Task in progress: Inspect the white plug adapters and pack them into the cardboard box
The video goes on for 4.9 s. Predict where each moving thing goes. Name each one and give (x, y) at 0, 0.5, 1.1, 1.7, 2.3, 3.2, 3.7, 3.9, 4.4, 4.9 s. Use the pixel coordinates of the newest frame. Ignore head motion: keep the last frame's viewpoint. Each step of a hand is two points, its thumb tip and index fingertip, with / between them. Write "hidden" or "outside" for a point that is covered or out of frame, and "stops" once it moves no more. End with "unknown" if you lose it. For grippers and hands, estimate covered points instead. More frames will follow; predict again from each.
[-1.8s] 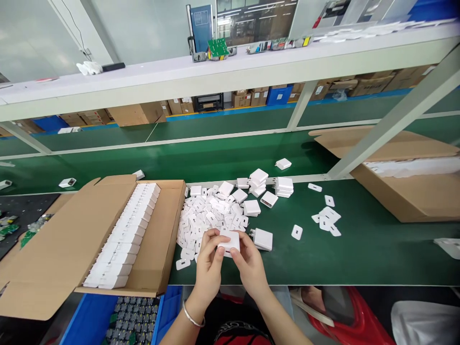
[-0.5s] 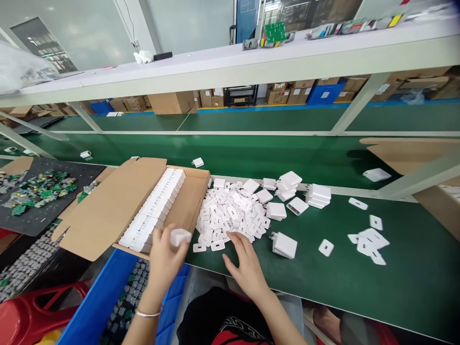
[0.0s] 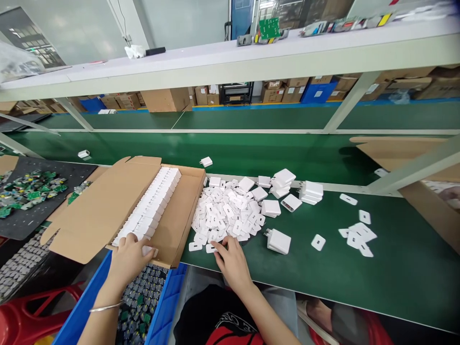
white plug adapter: hidden hidden (278, 227) (255, 263) (256, 263) (268, 255) (288, 247) (305, 252) (300, 250) (311, 249)
white plug adapter: (84, 153) (84, 153) (84, 153) (84, 153) (84, 153) (84, 153) (84, 153) (245, 162) (253, 173) (248, 181)
white slotted cover plate: hidden hidden (285, 261) (292, 266) (254, 265) (257, 263) (276, 259) (293, 261) (287, 258) (297, 258)
left hand: (153, 246)/(149, 245) (223, 236)/(226, 226) (272, 230)/(273, 216) (227, 247)/(254, 256) (250, 259)/(258, 256) (250, 253)/(262, 244) (261, 216)/(268, 211) (242, 168)/(240, 161) (251, 177)/(242, 171) (285, 249)/(295, 235)
right hand: (220, 251)/(212, 242) (225, 253)/(219, 249) (287, 263)/(285, 254) (291, 270)/(290, 258) (254, 271)/(249, 254) (262, 261)/(263, 245) (285, 257)/(285, 243) (301, 260)/(303, 247) (293, 257)/(297, 246) (303, 256)/(297, 244)

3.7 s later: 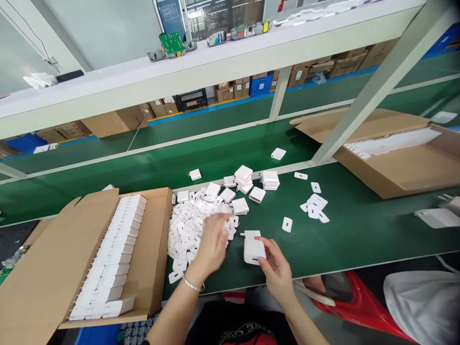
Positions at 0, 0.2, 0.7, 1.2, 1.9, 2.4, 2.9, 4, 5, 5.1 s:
white plug adapter: (254, 249) (272, 246) (268, 246) (268, 246) (231, 263) (227, 264) (223, 261) (123, 285) (121, 296) (121, 296)
white plug adapter: (195, 174) (203, 171) (213, 180) (212, 188) stops
white slotted cover plate: (252, 261) (269, 254) (264, 253) (268, 254) (233, 273) (228, 272) (226, 265) hidden hidden hidden
white slotted cover plate: hidden hidden hidden hidden hidden hidden hidden hidden (292, 260) (282, 265)
left hand: (226, 224)/(233, 215) (204, 177)/(201, 169) (216, 182)/(207, 178) (253, 251)/(260, 231) (224, 271)/(236, 258) (220, 263)/(232, 261) (205, 253)/(216, 244) (130, 278)/(127, 273) (265, 247)/(263, 232) (263, 244)/(260, 231)
right hand: (259, 255)/(256, 241) (275, 250)/(274, 237) (268, 250)/(269, 237) (273, 248)/(267, 237) (238, 265)/(232, 247) (231, 267)/(228, 250) (229, 260)/(223, 249) (208, 272)/(201, 257) (291, 265)/(296, 256) (286, 270)/(289, 259)

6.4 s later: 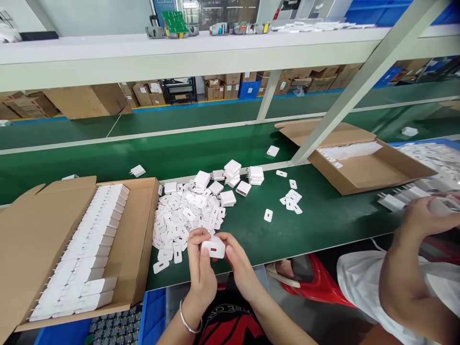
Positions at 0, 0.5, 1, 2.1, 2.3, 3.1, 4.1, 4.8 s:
white plug adapter: (213, 247) (216, 242) (217, 243) (107, 265) (112, 272) hidden hidden hidden
white plug adapter: (70, 177) (70, 177) (70, 177) (70, 177) (70, 177) (174, 159) (173, 208) (184, 249)
white slotted cover plate: hidden hidden hidden hidden hidden (205, 237) (213, 244) (199, 244)
left hand: (203, 247)/(209, 240) (206, 246)/(215, 232) (208, 250)/(213, 235) (117, 260)/(111, 257) (114, 262)/(104, 260) (175, 171)/(171, 163) (193, 213)/(186, 195) (198, 254)/(195, 225)
right hand: (224, 242)/(213, 241) (220, 248)/(217, 233) (218, 249)/(215, 234) (206, 251)/(198, 237) (208, 251)/(200, 236) (211, 247)/(203, 236) (215, 246)/(212, 239) (202, 248)/(194, 237)

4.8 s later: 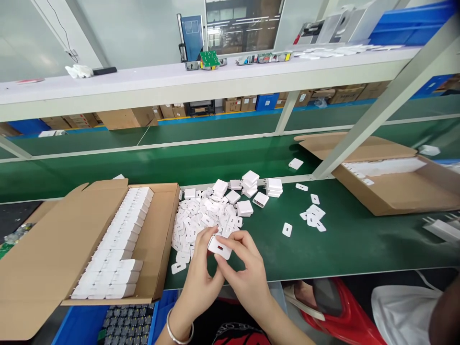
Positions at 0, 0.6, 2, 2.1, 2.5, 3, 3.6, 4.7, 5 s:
white plug adapter: (216, 244) (215, 248) (223, 249) (223, 249) (221, 254) (201, 256) (139, 248) (139, 254) (139, 254)
white slotted cover plate: (220, 247) (216, 253) hidden hidden (224, 266) hidden hidden hidden hidden
left hand: (217, 259)/(215, 230) (208, 254)/(214, 239) (215, 253)/(224, 249) (215, 253)/(224, 249) (219, 266)/(221, 251) (205, 258)/(201, 237) (142, 247)/(138, 242) (148, 250)/(144, 246) (155, 248)/(152, 243)
right hand: (222, 252)/(216, 239) (227, 250)/(220, 230) (221, 251)/(224, 245) (220, 252)/(223, 245) (226, 264)/(222, 247) (210, 279)/(204, 248) (228, 258)/(220, 254) (216, 238)/(213, 241) (228, 274)/(223, 276)

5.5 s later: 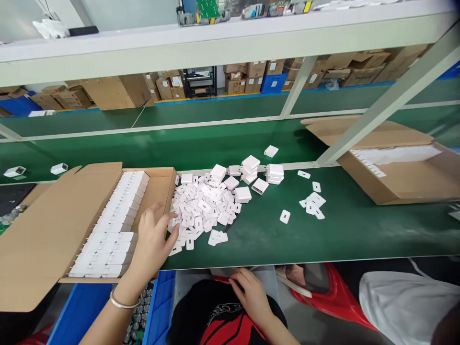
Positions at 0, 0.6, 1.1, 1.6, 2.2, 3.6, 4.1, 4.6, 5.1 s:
white plug adapter: (243, 194) (246, 194) (235, 216) (218, 227) (226, 254) (218, 249) stops
white slotted cover plate: hidden hidden (243, 224) (244, 223) (289, 228) stops
black tweezers: hidden hidden hidden hidden (229, 233) (265, 235) (267, 264) stops
left hand: (175, 223)/(176, 217) (245, 201)/(248, 188) (229, 225)/(242, 204) (217, 235)/(220, 221) (230, 251)/(229, 250) (224, 248)/(221, 237) stops
right hand: (236, 277)/(230, 277) (224, 244)/(219, 235) (247, 224)/(245, 226) (248, 220)/(246, 220) (236, 233)/(227, 230) (272, 237)/(262, 233) (254, 259)/(245, 255) (247, 259)/(242, 259) (250, 255)/(243, 256)

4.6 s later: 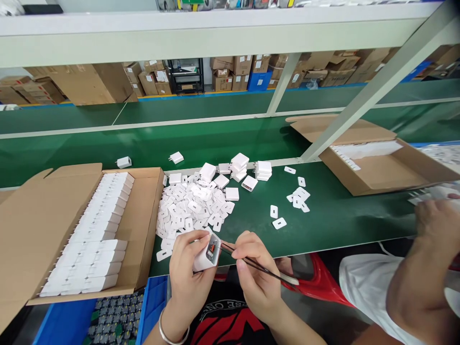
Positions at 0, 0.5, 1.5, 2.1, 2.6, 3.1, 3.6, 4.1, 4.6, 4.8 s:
white plug adapter: (208, 251) (209, 251) (197, 242) (209, 248) (213, 243) (210, 257) (211, 254) (210, 254) (199, 265) (199, 278)
white plug adapter: (124, 162) (124, 162) (124, 162) (124, 162) (124, 162) (216, 148) (221, 168) (226, 191) (231, 201) (231, 201)
white slotted cover plate: (274, 212) (274, 212) hidden (257, 205) (214, 241) (210, 256) (211, 252) (210, 254) (198, 270) (197, 292)
black tweezers: (259, 265) (259, 263) (250, 210) stops
left hand: (212, 249)/(210, 241) (212, 249)/(211, 241) (203, 241)/(199, 235) (200, 233)/(214, 241) (210, 235)/(217, 239) (207, 251)/(216, 250) (208, 248)/(217, 248) (208, 247)/(217, 249) (192, 262)/(202, 259) (194, 283)/(204, 271)
right hand: (239, 259)/(234, 261) (242, 256)/(236, 258) (270, 208)/(262, 197) (261, 205)/(256, 208) (218, 240)/(214, 239) (220, 152)/(219, 143) unknown

